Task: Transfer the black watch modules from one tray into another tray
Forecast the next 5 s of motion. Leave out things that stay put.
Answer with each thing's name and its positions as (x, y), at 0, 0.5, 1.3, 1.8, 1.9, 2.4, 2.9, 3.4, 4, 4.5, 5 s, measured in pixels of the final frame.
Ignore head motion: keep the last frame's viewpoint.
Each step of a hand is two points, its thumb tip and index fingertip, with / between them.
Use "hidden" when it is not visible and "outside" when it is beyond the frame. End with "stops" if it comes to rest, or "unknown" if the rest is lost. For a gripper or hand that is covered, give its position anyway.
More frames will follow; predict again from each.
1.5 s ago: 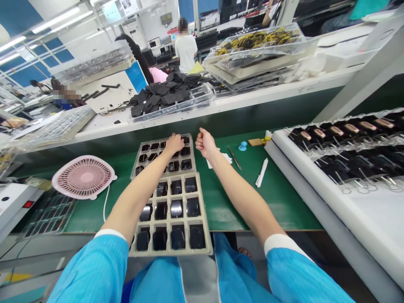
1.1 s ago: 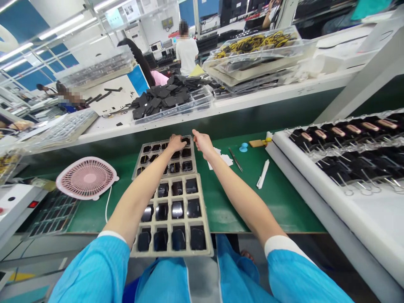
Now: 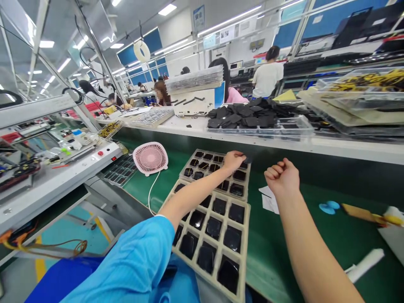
black watch module: (244, 157) (235, 161) hidden hidden hidden hidden (231, 160) stops
black watch module: hidden hidden (227, 159) (238, 159) (241, 159) (230, 154) hidden hidden hidden (220, 158) (220, 158)
black watch module: hidden hidden hidden hidden hidden hidden (224, 165) (231, 164) (253, 167) (228, 171) (228, 171)
left hand: (246, 158)/(245, 156) (241, 161)/(241, 160) (229, 160)/(229, 157) (240, 163)/(240, 159) (244, 166)/(245, 161) (231, 156)/(231, 152) (226, 164)/(224, 165) (229, 166)/(232, 162) (253, 170)/(250, 166) (227, 169)/(228, 167) (222, 181)/(222, 180)
right hand: (281, 160)/(283, 167) (287, 157)/(288, 172) (263, 152)/(269, 168) (245, 156)/(244, 165) (246, 156)/(242, 164) (274, 152)/(271, 165) (271, 149)/(266, 164) (249, 159)/(247, 172) (259, 160)/(256, 170) (271, 158)/(268, 170) (250, 154)/(250, 171)

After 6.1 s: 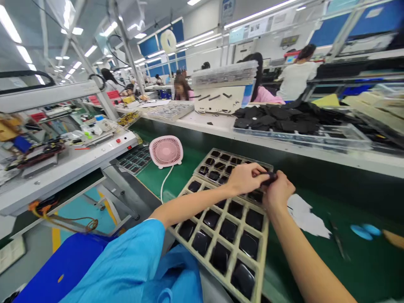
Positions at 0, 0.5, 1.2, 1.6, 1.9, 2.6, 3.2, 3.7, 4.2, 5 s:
black watch module: (270, 178) (241, 182) hidden hidden hidden hidden hidden hidden hidden (243, 184)
black watch module: hidden hidden (230, 175) (250, 173) (251, 178) (229, 171) hidden hidden hidden (228, 178)
black watch module: hidden hidden hidden hidden hidden hidden (226, 166) (240, 161) (255, 166) (230, 166)
left hand: (266, 175)/(264, 172) (240, 182)/(241, 180) (234, 175)/(231, 170) (256, 179)/(251, 171) (256, 181)/(255, 174) (229, 170)/(232, 168) (227, 166)/(229, 163) (238, 164)/(239, 161) (254, 166)/(252, 162) (232, 156)/(233, 154)
right hand: (274, 170)/(274, 178) (289, 164)/(290, 176) (249, 162)/(251, 179) (251, 166)/(248, 175) (252, 168)/(251, 177) (273, 163)/(273, 179) (261, 163)/(263, 173) (259, 160)/(264, 175) unknown

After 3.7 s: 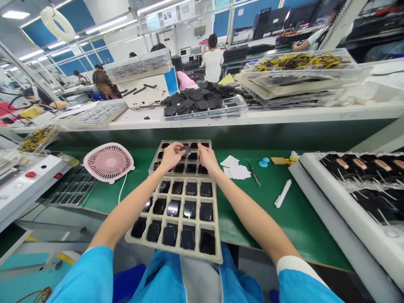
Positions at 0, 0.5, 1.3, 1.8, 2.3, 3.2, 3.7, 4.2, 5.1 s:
black watch module: (186, 148) (196, 149) (182, 156) stops
black watch module: hidden hidden (180, 145) (193, 143) (194, 143) (173, 145) (189, 145) (191, 149) (175, 146)
left hand: (184, 152)/(184, 149) (194, 150)/(192, 147) (182, 145)/(182, 143) (192, 145)/(190, 143) (193, 142)/(190, 140) (174, 145)/(174, 143) (192, 149)/(187, 147) (189, 148)/(185, 146) (171, 154)/(171, 155)

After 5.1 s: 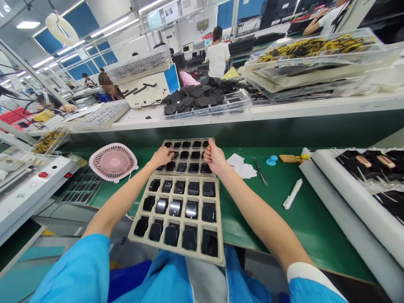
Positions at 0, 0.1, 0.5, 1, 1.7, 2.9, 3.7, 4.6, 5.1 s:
black watch module: (173, 154) (172, 154) (177, 148) (193, 153) (174, 155) stops
black watch module: (170, 166) (170, 166) (170, 166) (170, 166) (170, 166) (188, 156) (170, 167) stops
black watch module: hidden hidden hidden hidden hidden hidden (159, 167) (180, 160) (159, 167)
left hand: (173, 153)/(173, 154) (173, 155)/(173, 154) (179, 149)/(179, 146) (191, 152)/(186, 149) (170, 156)/(169, 156) (187, 155)/(184, 153) (158, 165)/(159, 163) (177, 157)/(176, 155) (159, 164)/(160, 160)
right hand: (208, 138)/(211, 150) (206, 139)/(210, 152) (193, 142)/(199, 155) (203, 140)/(204, 151) (203, 139)/(207, 152) (204, 144)/(203, 154) (201, 140)/(207, 153) (199, 143)/(199, 155) (205, 133)/(210, 151)

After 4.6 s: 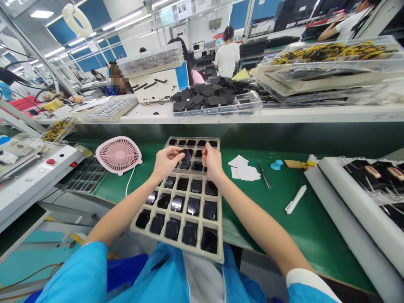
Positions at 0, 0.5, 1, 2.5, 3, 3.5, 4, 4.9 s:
black watch module: (186, 157) (162, 163) stops
black watch module: (173, 142) (173, 142) (173, 142) (173, 142) (172, 140) (194, 146) (179, 140) (171, 142)
left hand: (183, 153)/(182, 151) (163, 160)/(165, 155) (168, 151)/(168, 149) (167, 144)/(166, 142) (171, 141)/(170, 139) (197, 151)/(192, 148) (178, 139)/(175, 137) (159, 154)/(159, 154)
right hand: (206, 141)/(205, 153) (212, 132)/(216, 149) (209, 135)/(216, 151) (216, 130)/(214, 146) (213, 130)/(221, 147) (196, 141)/(199, 153) (226, 129)/(226, 144) (250, 98)/(245, 131)

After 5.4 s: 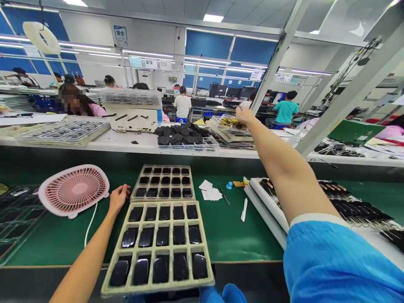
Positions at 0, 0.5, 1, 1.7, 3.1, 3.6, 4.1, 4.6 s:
clear plastic compartment tray: (164, 182) (164, 182) (164, 182) (164, 182) (165, 238) stops
black watch module: (185, 171) (185, 171) (185, 171) (185, 171) (193, 211) stops
black watch module: (176, 171) (176, 171) (176, 171) (176, 171) (180, 210) stops
black watch module: (167, 170) (167, 170) (167, 170) (167, 170) (166, 211) stops
black watch module: (176, 180) (176, 180) (176, 180) (176, 180) (182, 233) stops
black watch module: (176, 193) (176, 193) (176, 193) (176, 193) (183, 269) (181, 269) (181, 266) (181, 266)
black watch module: (164, 193) (164, 193) (164, 193) (164, 193) (162, 269) stops
black watch module: (165, 180) (165, 180) (165, 180) (165, 180) (165, 234) stops
black watch module: (157, 170) (157, 170) (157, 170) (157, 170) (152, 212) stops
black watch module: (155, 180) (155, 180) (155, 180) (155, 180) (148, 235) stops
black watch module: (152, 193) (152, 193) (152, 193) (152, 193) (141, 271) (139, 272) (141, 269) (141, 269)
black watch module: (141, 192) (141, 192) (141, 192) (141, 192) (121, 274) (119, 275) (120, 270) (120, 270)
black watch module: (145, 179) (145, 179) (145, 179) (145, 179) (131, 237) stops
black watch module: (148, 170) (148, 170) (148, 170) (148, 170) (136, 212) (134, 217) (140, 209) hidden
black watch module: (192, 211) (192, 211) (192, 211) (192, 211) (192, 211) (192, 211) (192, 211) (187, 170)
left hand: (128, 183)/(130, 188) (128, 184)/(131, 188) (127, 200)/(127, 201) (123, 220)/(121, 217) (111, 268)/(114, 260) (112, 265)/(114, 255) (141, 203)/(141, 202) (179, 174)/(180, 175)
right hand: (238, 108)/(243, 110) (244, 98)/(244, 107) (199, 222)/(202, 220) (204, 216)/(205, 215) (209, 261)/(207, 252) (206, 258)/(207, 245) (193, 179)/(191, 178) (185, 171)/(187, 169)

